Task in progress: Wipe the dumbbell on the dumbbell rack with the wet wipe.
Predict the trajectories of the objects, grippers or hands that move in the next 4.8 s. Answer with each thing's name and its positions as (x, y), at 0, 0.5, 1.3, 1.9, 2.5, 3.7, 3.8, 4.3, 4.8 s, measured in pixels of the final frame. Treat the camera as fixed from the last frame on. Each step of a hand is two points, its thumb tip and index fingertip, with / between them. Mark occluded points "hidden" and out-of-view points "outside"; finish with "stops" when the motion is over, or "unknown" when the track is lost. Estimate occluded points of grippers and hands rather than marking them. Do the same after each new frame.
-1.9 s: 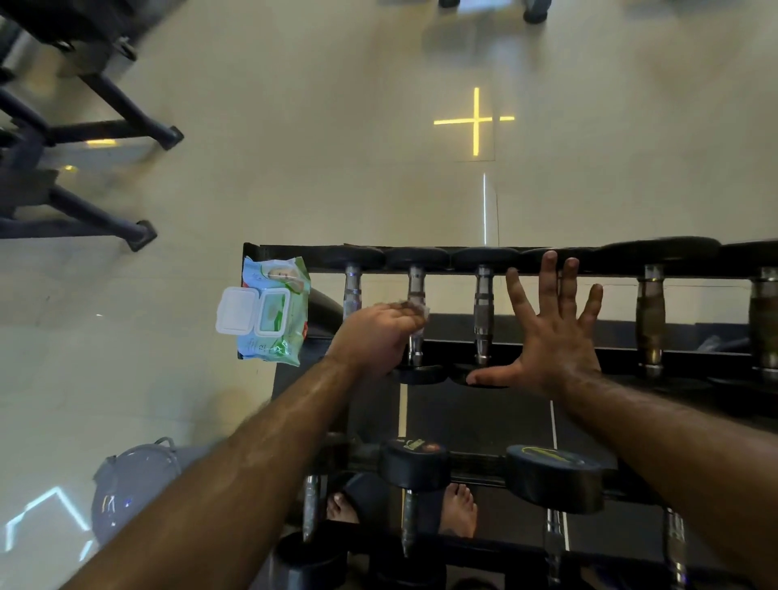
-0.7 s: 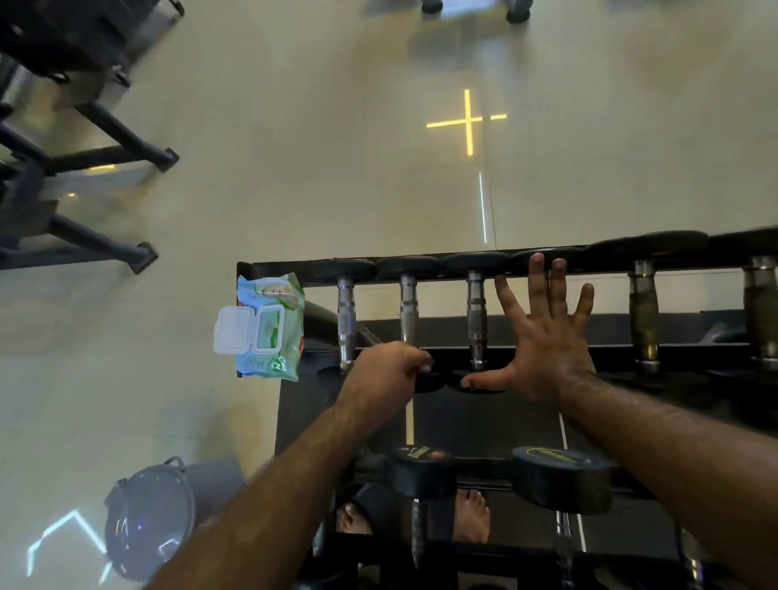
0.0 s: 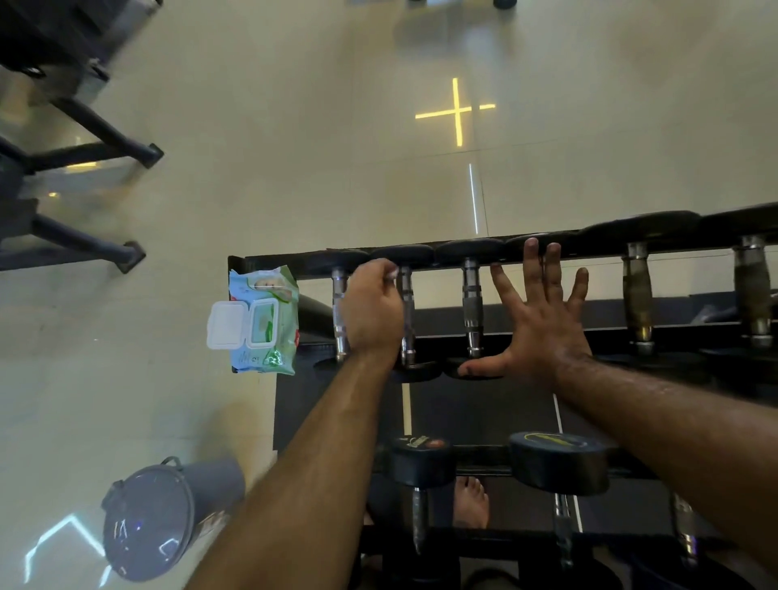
white wet wipe: (393, 275) (368, 300) (323, 346) (334, 360) (413, 286) (417, 340) (428, 315) (415, 285) (405, 277)
left hand: (384, 283)/(393, 274) (404, 298)/(416, 294) (314, 324)/(315, 315) (330, 352)/(334, 338) (413, 306)/(423, 300) (414, 322)/(426, 314) (417, 312)/(433, 306) (414, 314)/(428, 304) (409, 311)/(424, 309)
right hand: (459, 364)/(498, 263) (459, 364)/(500, 261) (377, 375)/(380, 351) (397, 378)/(416, 318) (470, 371)/(525, 254) (471, 369)/(521, 256) (470, 368)/(523, 255) (469, 370)/(522, 256) (471, 376)/(524, 257)

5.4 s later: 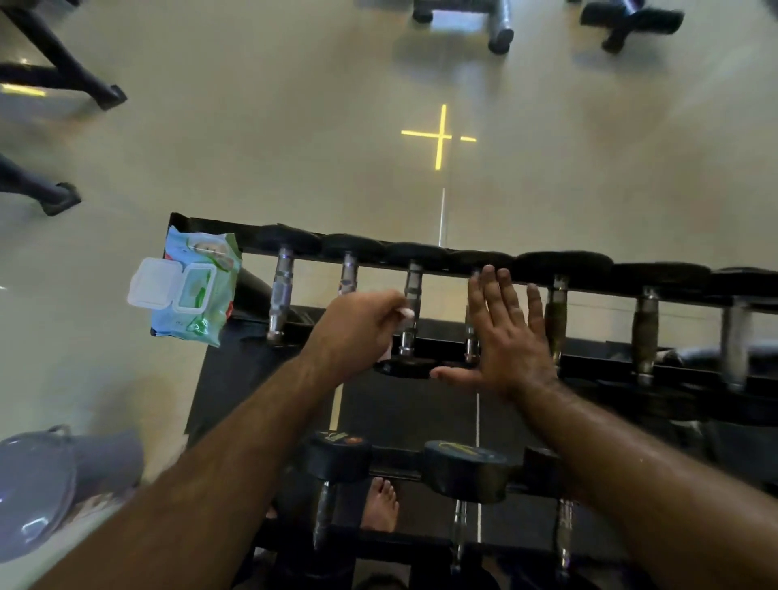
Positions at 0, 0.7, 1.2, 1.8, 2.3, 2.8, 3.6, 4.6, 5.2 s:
white wet wipe: (402, 317) (435, 309) (446, 312) (414, 281) (406, 304) (435, 356) (423, 342) (386, 318) (335, 311)
left hand: (401, 308)/(404, 303) (432, 298)/(440, 290) (440, 304)/(447, 295) (409, 283)/(413, 274) (393, 322)/(406, 309) (430, 356)/(443, 345) (418, 341)/(422, 337) (379, 302)/(388, 289) (322, 293)/(327, 283)
right hand: (433, 364)/(479, 281) (490, 349)/(552, 295) (488, 353)/(533, 292) (479, 378)/(500, 298) (476, 381)/(499, 302) (475, 380)/(500, 301) (478, 379)/(501, 304) (468, 383)/(494, 316) (383, 373)/(390, 352)

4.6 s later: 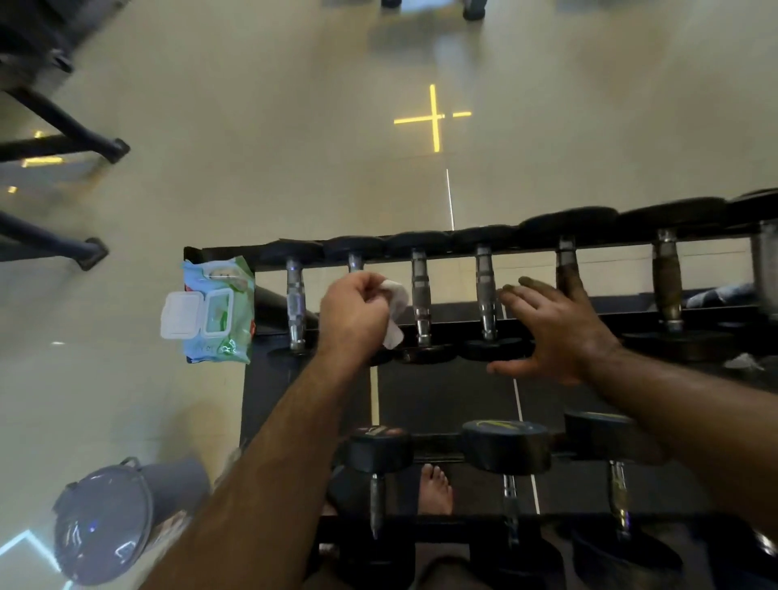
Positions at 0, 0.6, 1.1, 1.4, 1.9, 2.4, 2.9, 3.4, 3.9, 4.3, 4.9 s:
white wet wipe: (394, 309) (343, 311) (408, 269) (446, 292) (420, 262) (426, 281) (424, 305) (422, 331) (420, 287) (441, 336) (399, 320)
left hand: (384, 295)/(390, 282) (328, 297)/(330, 287) (401, 268)/(403, 255) (445, 307)/(450, 298) (410, 270)/(419, 264) (422, 300)/(432, 287) (441, 337)/(452, 330) (421, 317)/(427, 311) (413, 276)/(421, 277) (437, 334)/(451, 332) (387, 310)/(394, 293)
right hand: (484, 358)/(502, 288) (402, 363)/(406, 341) (473, 345)/(525, 256) (478, 348)/(543, 250) (479, 348)/(536, 252) (479, 347)/(528, 256) (478, 346)/(525, 261) (482, 345)/(523, 264) (478, 348)/(523, 266) (479, 348)/(522, 269) (478, 347)/(513, 276)

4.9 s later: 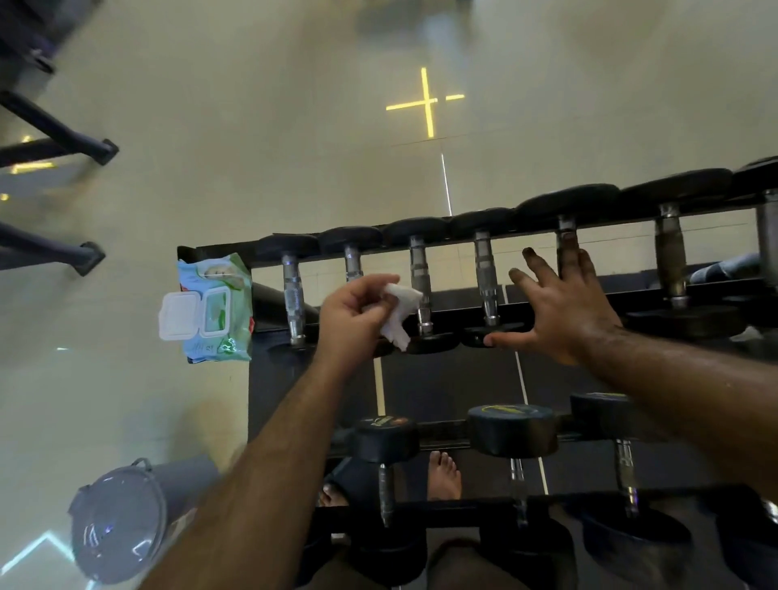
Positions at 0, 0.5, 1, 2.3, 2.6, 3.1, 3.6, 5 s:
white wet wipe: (400, 311) (338, 313) (345, 315) (428, 259) (420, 317) (414, 250) (425, 245) (475, 310)
left hand: (387, 302)/(393, 285) (315, 306)/(332, 298) (341, 301)/(341, 295) (429, 277)/(433, 266) (414, 307)/(423, 301) (403, 257)/(414, 247) (414, 257)/(418, 247) (472, 300)/(470, 286)
right hand: (481, 335)/(514, 261) (396, 351)/(397, 327) (420, 364)/(418, 335) (509, 371)/(490, 284) (509, 372)/(490, 280) (509, 373)/(489, 280) (513, 375)/(489, 281) (541, 361)/(532, 279)

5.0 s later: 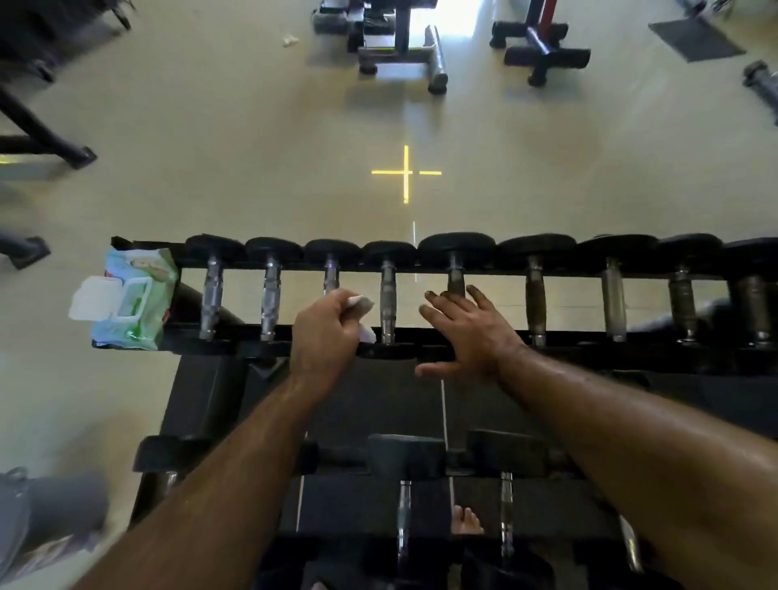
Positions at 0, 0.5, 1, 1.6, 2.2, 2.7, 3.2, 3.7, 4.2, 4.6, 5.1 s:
white wet wipe: (361, 315) (414, 306) (427, 287) (401, 308) (403, 311) (402, 316) (403, 309) (380, 331) (397, 336) (388, 324) (378, 311)
left hand: (359, 305)/(360, 295) (403, 301)/(413, 292) (419, 279)/(427, 269) (395, 320)/(399, 305) (401, 308)/(405, 304) (397, 312)/(404, 306) (399, 310)/(405, 308) (373, 323)/(379, 327) (393, 332)/(404, 334) (398, 321)/(408, 314) (371, 301)/(378, 301)
right hand: (415, 368)/(421, 302) (502, 352)/(496, 283) (515, 386)/(466, 328) (494, 401)/(459, 326) (481, 373)/(457, 319) (481, 360)/(458, 317) stops

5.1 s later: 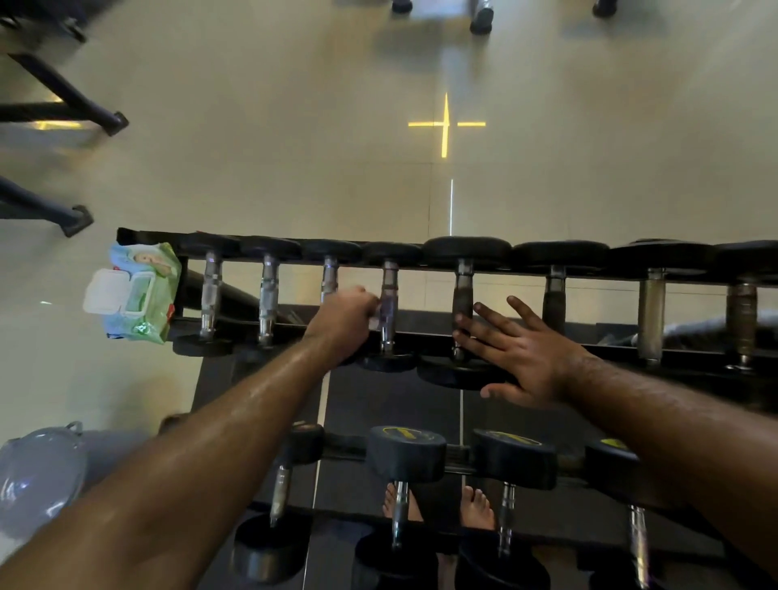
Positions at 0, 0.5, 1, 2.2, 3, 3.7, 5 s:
white wet wipe: (374, 317) (299, 300) (257, 330) (399, 276) (393, 343) (383, 305) (389, 284)
left hand: (367, 308)/(375, 306) (288, 290)/(293, 277) (247, 320)/(247, 308) (396, 297)/(403, 290) (391, 338)/(399, 334) (377, 305)/(381, 297) (380, 295)/(385, 288)
right hand: (480, 385)/(459, 333) (355, 386)/(368, 350) (375, 378)/(389, 360) (477, 387)/(463, 329) stops

